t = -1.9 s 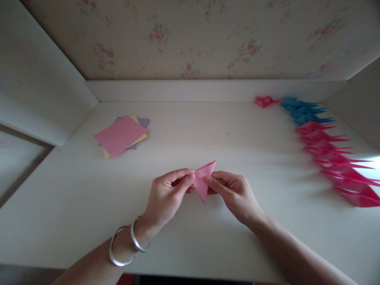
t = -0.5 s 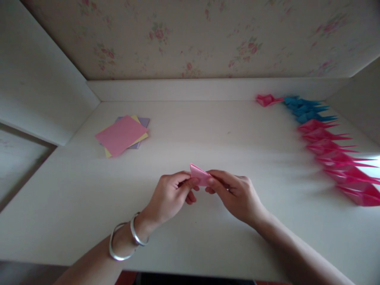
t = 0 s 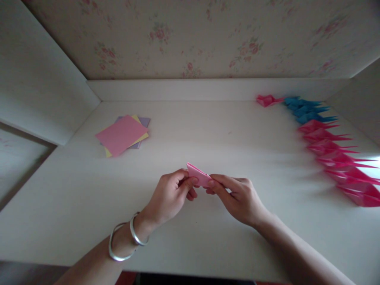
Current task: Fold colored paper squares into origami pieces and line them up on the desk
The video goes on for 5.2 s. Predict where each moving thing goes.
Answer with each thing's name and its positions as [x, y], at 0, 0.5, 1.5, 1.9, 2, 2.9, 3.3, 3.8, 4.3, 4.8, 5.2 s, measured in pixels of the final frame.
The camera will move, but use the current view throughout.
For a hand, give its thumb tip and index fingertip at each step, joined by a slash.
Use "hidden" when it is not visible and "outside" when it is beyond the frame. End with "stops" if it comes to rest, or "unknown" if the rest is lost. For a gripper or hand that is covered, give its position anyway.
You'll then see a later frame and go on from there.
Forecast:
pink folded origami paper: [199, 176] [205, 182] [204, 179] [202, 178] [202, 175] [201, 177] [210, 185] [211, 190] stops
left hand: [197, 177]/[201, 182] [204, 184]/[210, 187] [198, 181]/[205, 170] [196, 179]/[198, 173] [197, 182]/[202, 176] [202, 184]/[200, 168] [211, 199]/[213, 175] [205, 181]/[210, 179] stops
right hand: [212, 183]/[205, 183] [212, 187]/[207, 189] [206, 188]/[197, 185] [207, 191]/[193, 179] [207, 189]/[194, 175] [204, 190]/[195, 170] [216, 186]/[205, 175] [212, 186]/[207, 185] stops

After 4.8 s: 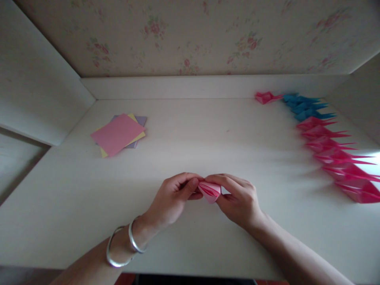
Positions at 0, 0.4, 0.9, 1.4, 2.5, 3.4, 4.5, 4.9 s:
pink folded origami paper: [209, 190] [209, 189] [209, 191] [203, 188] [202, 184] [199, 180] [199, 187] [200, 188]
left hand: [201, 179]/[206, 181] [203, 181]/[206, 180] [201, 181]/[206, 181] [194, 179]/[200, 177] [198, 179]/[197, 169] [191, 171]/[192, 172] [197, 177]/[198, 184] [197, 179]/[194, 192]
right hand: [215, 184]/[205, 185] [213, 184]/[205, 183] [213, 187]/[206, 178] [203, 184]/[199, 181] [203, 179]/[197, 179] [201, 187]/[196, 181] [202, 184]/[196, 189] [201, 185]/[200, 197]

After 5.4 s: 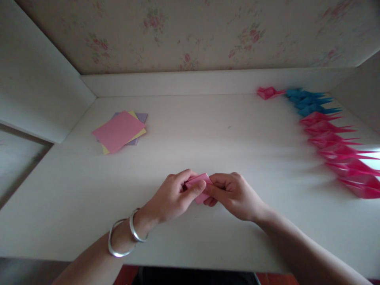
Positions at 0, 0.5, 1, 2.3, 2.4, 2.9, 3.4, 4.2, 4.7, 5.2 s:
pink folded origami paper: [201, 187] [203, 185] [200, 183] [210, 176] [209, 176] [209, 177] [212, 184] stops
left hand: [205, 183]/[200, 190] [200, 177]/[195, 190] [196, 173]/[195, 182] [205, 192]/[204, 167] [202, 189]/[204, 170] [201, 188]/[207, 176] [203, 196]/[210, 180] [202, 196]/[208, 177] [195, 188]/[205, 182] [197, 191]/[208, 181]
right hand: [200, 185]/[201, 196] [192, 203]/[195, 202] [192, 203]/[195, 200] [220, 163]/[215, 173] [220, 165]/[214, 168] [223, 175]/[214, 162] [218, 186]/[209, 177] [219, 193]/[209, 173] [216, 193]/[206, 176] [219, 193]/[214, 180]

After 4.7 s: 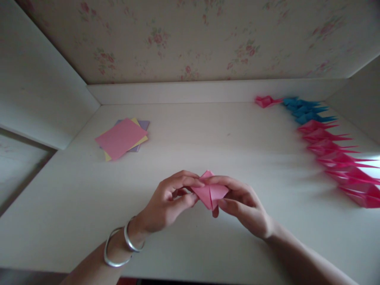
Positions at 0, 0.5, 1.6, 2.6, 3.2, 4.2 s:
pink folded origami paper: [210, 191] [212, 192] [210, 188] [207, 197] [204, 197] [202, 184]
left hand: [196, 196]/[206, 190] [198, 199]/[208, 189] [196, 191]/[207, 181] [203, 191]/[210, 187] [202, 187]/[205, 182] [197, 184]/[202, 188]
right hand: [217, 202]/[206, 184] [220, 201]/[214, 188] [216, 186]/[220, 187] [207, 182]/[206, 192] [202, 191]/[201, 200] [211, 184]/[202, 190]

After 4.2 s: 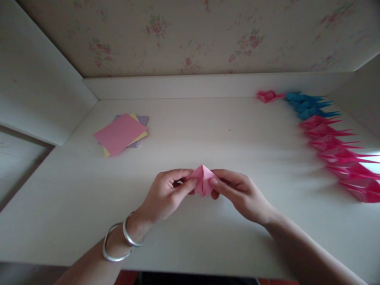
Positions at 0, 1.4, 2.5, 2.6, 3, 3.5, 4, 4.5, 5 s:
pink folded origami paper: [202, 180] [208, 180] [207, 179] [207, 179] [209, 182] [199, 185] [202, 189] [204, 194] [203, 190]
left hand: [198, 180]/[203, 184] [201, 186]/[209, 189] [198, 192]/[201, 192] [198, 192]/[201, 188] [202, 191]/[212, 177] [196, 179]/[200, 176] [201, 182]/[202, 181] [201, 187]/[208, 187] [199, 181]/[203, 183]
right hand: [212, 179]/[203, 185] [214, 179]/[209, 182] [219, 181]/[210, 184] [218, 181]/[209, 182] [213, 186]/[205, 184] [207, 180]/[203, 179] [207, 180]/[204, 185] [208, 182]/[206, 192] [204, 182]/[205, 206]

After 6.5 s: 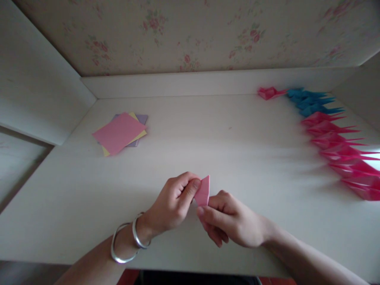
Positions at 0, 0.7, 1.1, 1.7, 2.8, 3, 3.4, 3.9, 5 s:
pink folded origami paper: [203, 192] [206, 185] [207, 182] [205, 186] [205, 180] [206, 179] [206, 181] [207, 186] [202, 191]
left hand: [201, 180]/[201, 194] [205, 186]/[204, 175] [208, 190]/[211, 178] [207, 194]/[212, 178] [203, 187]/[207, 170] [203, 187]/[206, 169] [197, 175]/[206, 171] [201, 180]/[205, 177] [204, 182]/[205, 184]
right hand: [195, 208]/[215, 236] [203, 201]/[220, 213] [202, 201]/[215, 212] [211, 186]/[214, 189] [212, 191]/[207, 179] [215, 188]/[208, 179] [214, 185]/[207, 182] [213, 185]/[205, 180] [211, 189]/[202, 184]

